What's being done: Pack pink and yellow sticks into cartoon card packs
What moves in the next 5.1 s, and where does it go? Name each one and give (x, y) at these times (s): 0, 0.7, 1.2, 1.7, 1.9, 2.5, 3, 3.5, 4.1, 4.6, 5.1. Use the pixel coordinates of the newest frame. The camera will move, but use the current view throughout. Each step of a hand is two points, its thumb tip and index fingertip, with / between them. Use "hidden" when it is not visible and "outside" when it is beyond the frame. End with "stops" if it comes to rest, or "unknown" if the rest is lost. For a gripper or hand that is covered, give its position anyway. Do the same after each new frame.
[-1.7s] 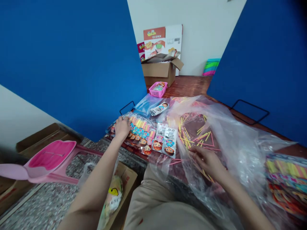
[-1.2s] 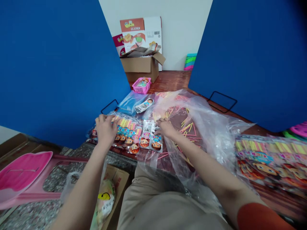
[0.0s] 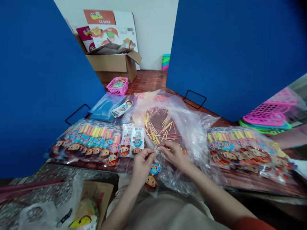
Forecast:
cartoon card pack: (153, 171) (157, 179) (157, 182) (156, 183) (156, 183) (156, 180) (156, 170) (159, 166) (160, 165) stops
bunch of pink and yellow sticks: hidden hidden hidden hidden hidden (170, 147) (176, 140) (180, 136) (177, 134) (181, 133) (174, 137)
left hand: (157, 153)/(155, 156) (162, 167)/(163, 170) (161, 166)/(161, 168) (161, 165)/(160, 168) (161, 166)/(160, 168) (160, 164)/(159, 166) (158, 154)/(157, 155) (162, 153)/(161, 154) (163, 151)/(163, 151) (164, 150)/(164, 151) (164, 149)/(164, 148)
right hand: (160, 145)/(160, 151) (185, 153)/(184, 153) (172, 155)/(173, 143) (169, 151)/(162, 138) (169, 152)/(164, 140) (169, 148)/(170, 148) (171, 140)/(175, 145) (178, 131)/(174, 138) (176, 133)/(167, 137) (180, 130)/(174, 133) (171, 137)/(165, 140)

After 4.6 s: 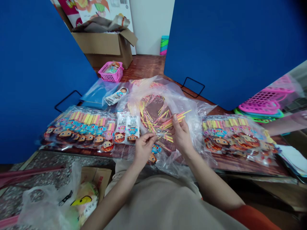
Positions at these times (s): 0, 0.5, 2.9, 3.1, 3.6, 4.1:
cartoon card pack: (154, 150) (154, 150) (156, 137) (156, 138) (143, 145) (63, 127)
bunch of pink and yellow sticks: (175, 119) (168, 123) (158, 130) (159, 131) (146, 139) hidden
left hand: (157, 137)/(158, 137) (158, 136)/(158, 135) (163, 143)/(159, 142) (162, 144)/(157, 144) (146, 141)/(143, 146) (76, 125)/(68, 119)
right hand: (174, 116)/(168, 119) (165, 123)/(159, 126) (155, 138)/(158, 129) (157, 138)/(158, 132) (151, 137)/(150, 130) (145, 128)/(144, 127)

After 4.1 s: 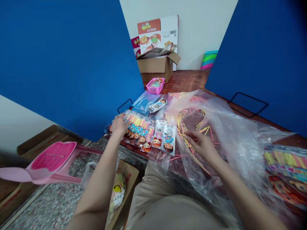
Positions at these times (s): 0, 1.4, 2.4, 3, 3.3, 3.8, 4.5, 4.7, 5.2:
cartoon card pack: (168, 139) (168, 135) (176, 157) (178, 158) (180, 158) (184, 160) (187, 164) stops
bunch of pink and yellow sticks: hidden hidden hidden hidden (208, 140) (215, 135) (228, 130) (221, 131) (211, 134)
left hand: (130, 122)/(126, 116) (168, 126)/(163, 123) (181, 141)/(177, 144) (184, 144)/(182, 147) (185, 144)/(182, 146) (191, 147)/(190, 149) (196, 148)/(193, 151) (198, 148)/(195, 150) (198, 147)/(195, 149)
right hand: (185, 137)/(184, 136) (175, 120)/(173, 121) (207, 144)/(199, 139) (209, 153)/(203, 153) (207, 145)/(205, 145) (212, 134)/(209, 139) (227, 127)/(219, 129) (217, 130)/(209, 132) (209, 132)/(200, 135)

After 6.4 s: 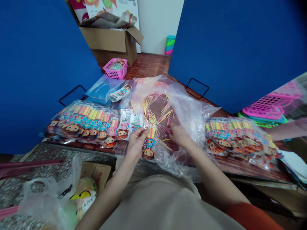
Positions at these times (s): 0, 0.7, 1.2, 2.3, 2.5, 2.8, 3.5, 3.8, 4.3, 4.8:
cartoon card pack: (150, 142) (153, 146) (155, 148) (151, 146) (153, 147) (116, 136) hidden hidden hidden hidden
cartoon card pack: (137, 124) (137, 124) (137, 124) (137, 124) (137, 124) (137, 124) (137, 124) (132, 128) (123, 130) (127, 144)
bunch of pink and yellow sticks: (152, 132) (157, 137) (160, 138) (155, 140) (158, 139) hidden hidden hidden hidden hidden
few pink sticks: hidden (173, 116) (165, 120) hidden hidden hidden hidden hidden hidden hidden
left hand: (151, 129)/(149, 130) (157, 132)/(156, 135) (161, 133)/(159, 134) (158, 132)/(155, 134) (158, 137)/(156, 133) (119, 126)/(117, 119) (99, 119)/(101, 117) (125, 121)/(123, 115) (131, 119)/(127, 124) (132, 123)/(128, 129)
right hand: (172, 133)/(169, 128) (174, 114)/(177, 101) (164, 122)/(166, 113) (157, 133)/(162, 137) (156, 131)/(160, 134) (151, 127)/(150, 122) (137, 119)/(139, 115) (134, 113)/(137, 114) (167, 115)/(165, 114) (167, 123)/(164, 122)

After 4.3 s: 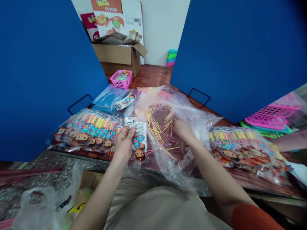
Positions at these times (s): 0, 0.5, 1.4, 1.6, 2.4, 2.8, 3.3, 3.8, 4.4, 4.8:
cartoon card pack: (130, 139) (134, 153) (142, 156) (143, 157) (152, 157) (152, 156) (153, 156) stops
bunch of pink and yellow sticks: hidden hidden hidden (162, 130) (172, 130) (170, 132) (177, 124) (168, 132) stops
left hand: (138, 128)/(133, 132) (138, 132)/(134, 138) (145, 138)/(142, 147) (146, 140)/(142, 144) (157, 142)/(154, 143) (156, 143)/(155, 145) (159, 142)/(158, 144) stops
right hand: (171, 123)/(168, 123) (171, 132)/(167, 130) (156, 135)/(157, 134) (161, 135)/(160, 132) (168, 133)/(170, 135) (168, 136)/(166, 131) (173, 124)/(172, 127) (163, 135)/(162, 136) (163, 134)/(161, 136) (165, 132)/(162, 134)

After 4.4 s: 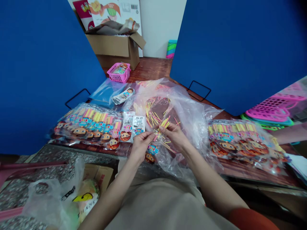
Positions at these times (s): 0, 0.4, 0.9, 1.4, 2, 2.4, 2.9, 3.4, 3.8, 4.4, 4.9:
cartoon card pack: (152, 150) (153, 149) (150, 148) (145, 146) (145, 146) (150, 146) (153, 146) (153, 147) stops
bunch of pink and yellow sticks: (163, 126) (164, 126) (156, 133) (150, 132) (150, 131) (154, 134) (156, 136) (157, 137) stops
few pink and yellow sticks: hidden hidden hidden hidden (159, 112) (167, 111) (169, 114) (171, 114) (170, 116) (168, 121) (171, 120)
left hand: (157, 134)/(156, 135) (158, 135)/(157, 135) (155, 134)/(154, 134) (148, 132)/(145, 133) (149, 131)/(147, 132) (154, 131)/(151, 132) (156, 132)/(154, 132) (158, 132)/(156, 133) stops
right hand: (160, 127)/(158, 129) (162, 124)/(159, 127) (161, 125)/(155, 126) (155, 118)/(153, 114) (157, 113)/(162, 118) (166, 112)/(168, 113) (168, 114)/(170, 115) (171, 114)/(173, 113) (168, 117)/(172, 116) (168, 119)/(172, 114) (173, 118)/(177, 113)

